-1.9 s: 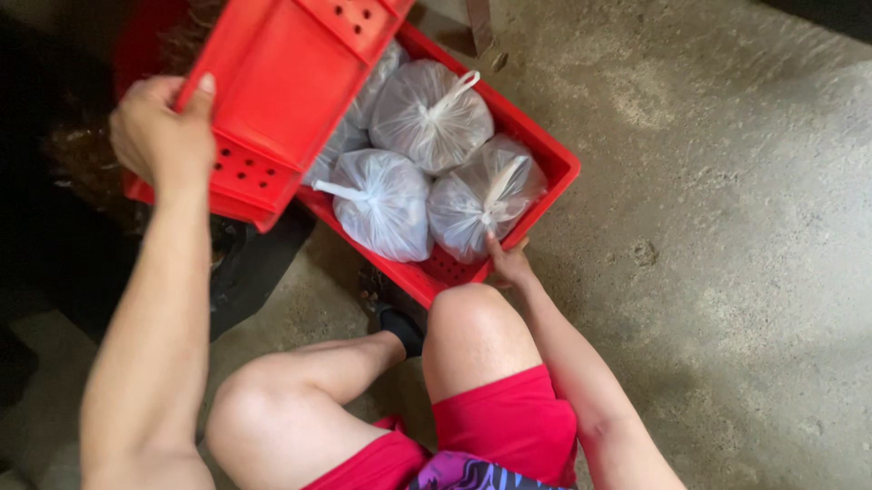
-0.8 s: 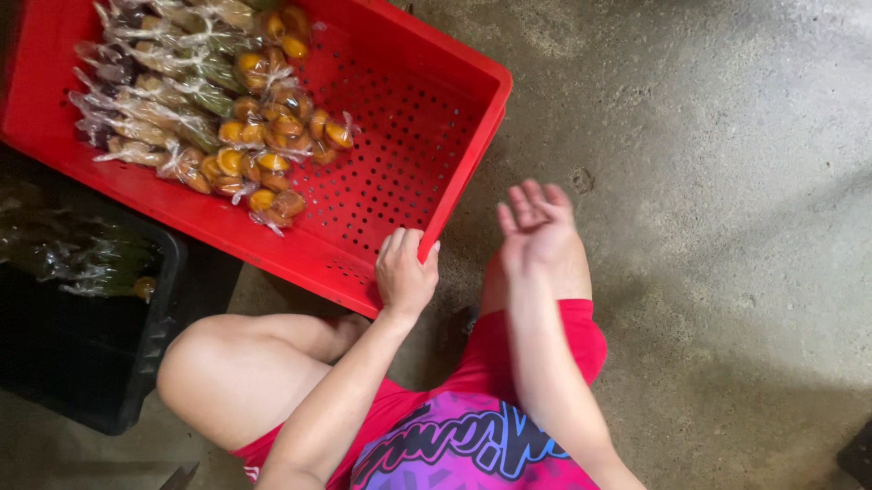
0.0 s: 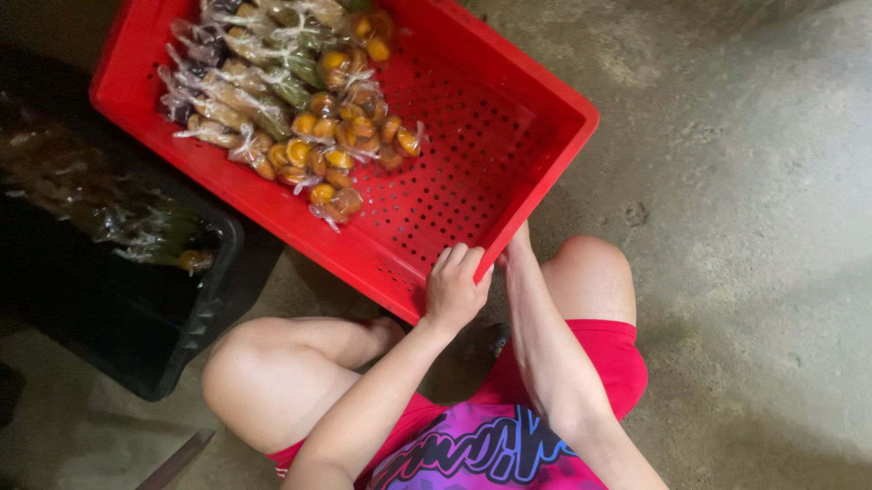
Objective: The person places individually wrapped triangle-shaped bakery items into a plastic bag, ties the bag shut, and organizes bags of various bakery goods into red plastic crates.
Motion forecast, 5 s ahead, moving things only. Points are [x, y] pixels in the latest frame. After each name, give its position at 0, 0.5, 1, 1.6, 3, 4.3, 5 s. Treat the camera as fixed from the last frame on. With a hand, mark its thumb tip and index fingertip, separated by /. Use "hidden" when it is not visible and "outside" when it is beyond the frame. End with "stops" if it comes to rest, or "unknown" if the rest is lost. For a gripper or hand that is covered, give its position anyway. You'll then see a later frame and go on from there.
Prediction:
red perforated crate of wrapped pastries: [347, 143] [219, 56] [285, 76] stops
red crate of tied white bags: hidden [431, 94] [388, 99] [388, 99] hidden hidden hidden
left hand: [489, 264]/[480, 256] [372, 161]/[344, 160] [333, 199]/[306, 164] outside outside outside outside
right hand: [505, 197]/[489, 194] [415, 132]/[408, 136] [496, 250]/[514, 239] outside outside outside outside

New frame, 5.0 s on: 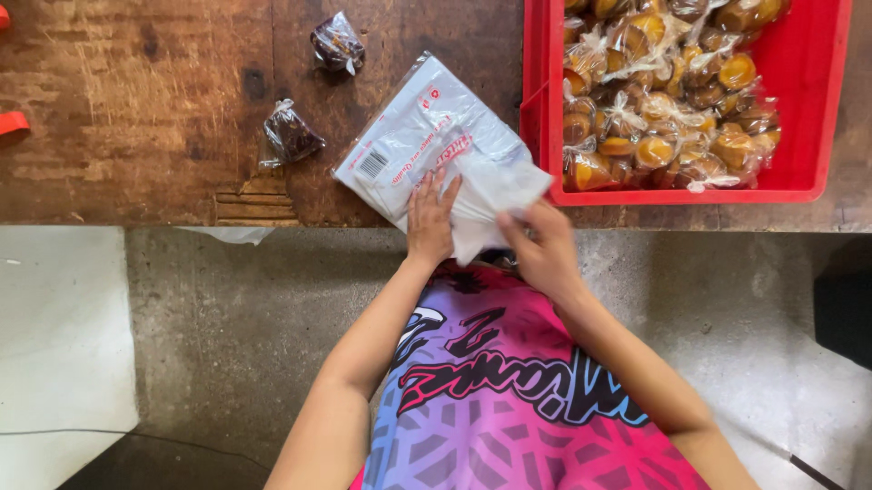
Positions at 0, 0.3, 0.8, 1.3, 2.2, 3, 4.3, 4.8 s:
white plastic bag: [493, 201] [674, 253] [670, 302] [707, 325] [733, 369] [596, 366] [658, 342] [593, 316]
left hand: [453, 221]/[459, 178] [470, 223]/[466, 184] [506, 323]/[541, 253] [574, 375]/[577, 345] [578, 343]/[598, 331] [650, 380]/[648, 366] [581, 366]/[582, 353] [616, 353]/[599, 340]
right hand: [509, 221]/[508, 223] [808, 290]/[803, 264] [814, 327]/[785, 302] [844, 332]/[810, 294] outside/[868, 330] [618, 390]/[616, 345] [730, 314]/[701, 307] [623, 337]/[612, 325]

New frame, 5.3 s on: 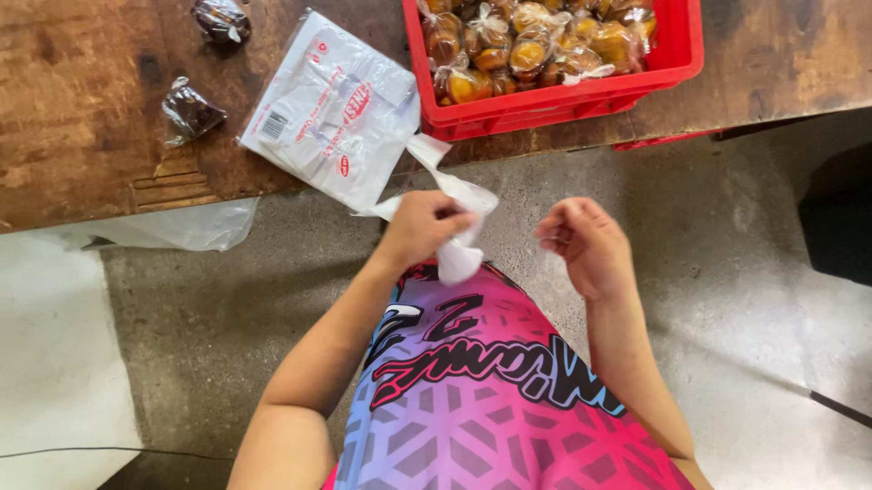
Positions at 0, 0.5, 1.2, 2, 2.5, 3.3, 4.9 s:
white plastic bag: [450, 218] [512, 230] [515, 241] [517, 228] [511, 236] [500, 232] [474, 219]
left hand: [471, 218]/[462, 215] [434, 185]/[416, 205] [514, 218]/[494, 202] [429, 243]/[448, 211] [434, 236]/[421, 221] [466, 243]/[462, 238] [234, 118]/[217, 100]
right hand: [573, 209]/[560, 211] [581, 207]/[567, 196] [557, 211]/[549, 209] [593, 225]/[589, 217] [583, 217]/[567, 205] [546, 250]/[547, 251] [520, 204]/[524, 206]

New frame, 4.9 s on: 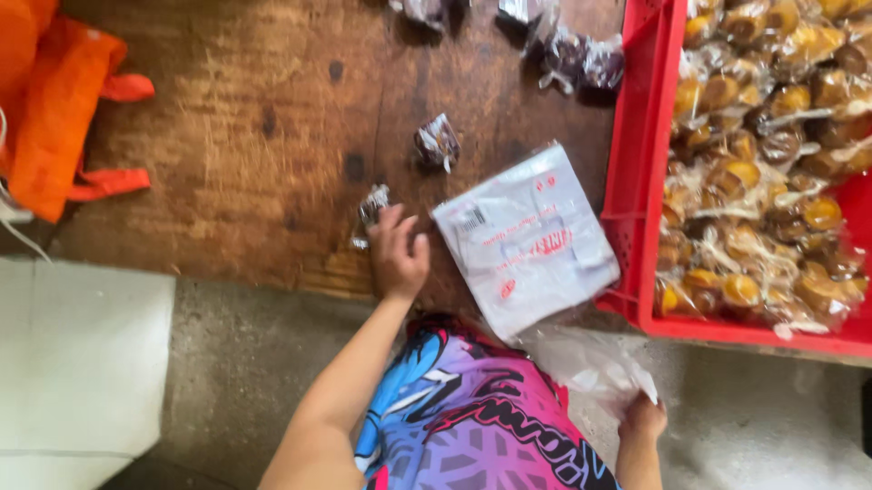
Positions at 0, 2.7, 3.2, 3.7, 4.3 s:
white plastic bag: [593, 365] hidden hidden [556, 375] [571, 397]
left hand: [420, 238]/[412, 220] outside outside outside [569, 61]/[568, 17]

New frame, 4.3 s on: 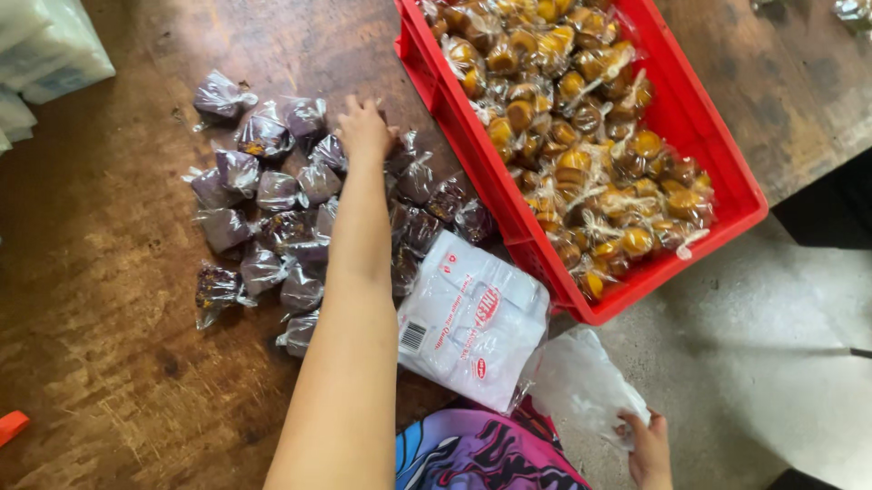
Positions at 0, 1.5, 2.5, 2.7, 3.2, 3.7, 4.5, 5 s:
white plastic bag: [583, 385] [662, 405] [612, 353] [609, 358] [596, 400] [541, 386] [523, 385] [526, 385]
wrapped purple cake: [375, 136] [355, 163] [397, 289] [481, 409] hidden hidden hidden hidden
wrapped purple cake: [421, 230] [421, 230] [421, 230] [421, 230] [421, 230] [417, 212] [423, 189] [400, 290]
wrapped purple cake with yellow topping: [448, 199] [448, 199] [448, 199] [448, 199] [448, 199] [448, 199] [443, 175] [418, 276]
left hand: [397, 132]/[374, 102] [390, 169]/[355, 145] [365, 294]/[400, 250] [450, 389]/[514, 375] [559, 375]/[530, 326] [431, 235]/[408, 215] [459, 207]/[425, 172] [404, 308]/[448, 268]
right hand: [624, 402]/[633, 395] [704, 420]/[701, 406] [619, 361]/[591, 341] [602, 374]/[566, 359] [654, 437]/[614, 400] [619, 466]/[592, 418] [596, 448]/[577, 414] [611, 423]/[585, 398]

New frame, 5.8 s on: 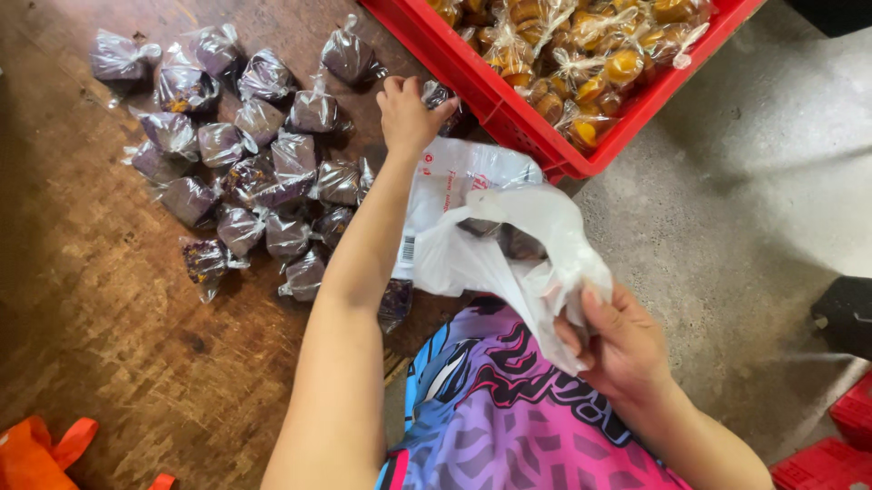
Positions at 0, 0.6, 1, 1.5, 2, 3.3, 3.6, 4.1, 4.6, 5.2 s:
white plastic bag: [511, 259] [515, 240] [516, 230] [512, 234] [523, 252] [543, 219] [539, 220] [522, 224] [495, 227] [480, 231]
wrapped dark purple cake: [439, 103] [443, 106] [350, 36] [329, 76] [378, 140] [477, 170] hidden hidden hidden hidden
wrapped purple cake: [349, 56] [349, 56] [339, 42] [314, 78] [348, 123] [469, 184] hidden hidden hidden hidden
wrapped purple cake: [338, 181] [338, 181] [338, 181] [338, 181] [338, 181] [338, 181] [338, 181] [337, 180] [345, 179] [306, 173]
left hand: [455, 104]/[429, 96] [445, 135]/[419, 91] [366, 61]/[315, 25] [352, 96]/[305, 85] [389, 157]/[361, 128] [502, 192]/[470, 143] [432, 244]/[436, 194] [388, 191]/[365, 175] [374, 194]/[334, 166] [311, 184]/[292, 151]
right hand: [598, 293]/[563, 300] [613, 273]/[591, 258] [606, 258]/[583, 243] [614, 253]/[586, 238] [610, 284]/[588, 258] [693, 270]/[668, 221] [710, 267]/[687, 197] [689, 263]/[678, 233] [649, 259]/[635, 232] [621, 270]/[599, 228]

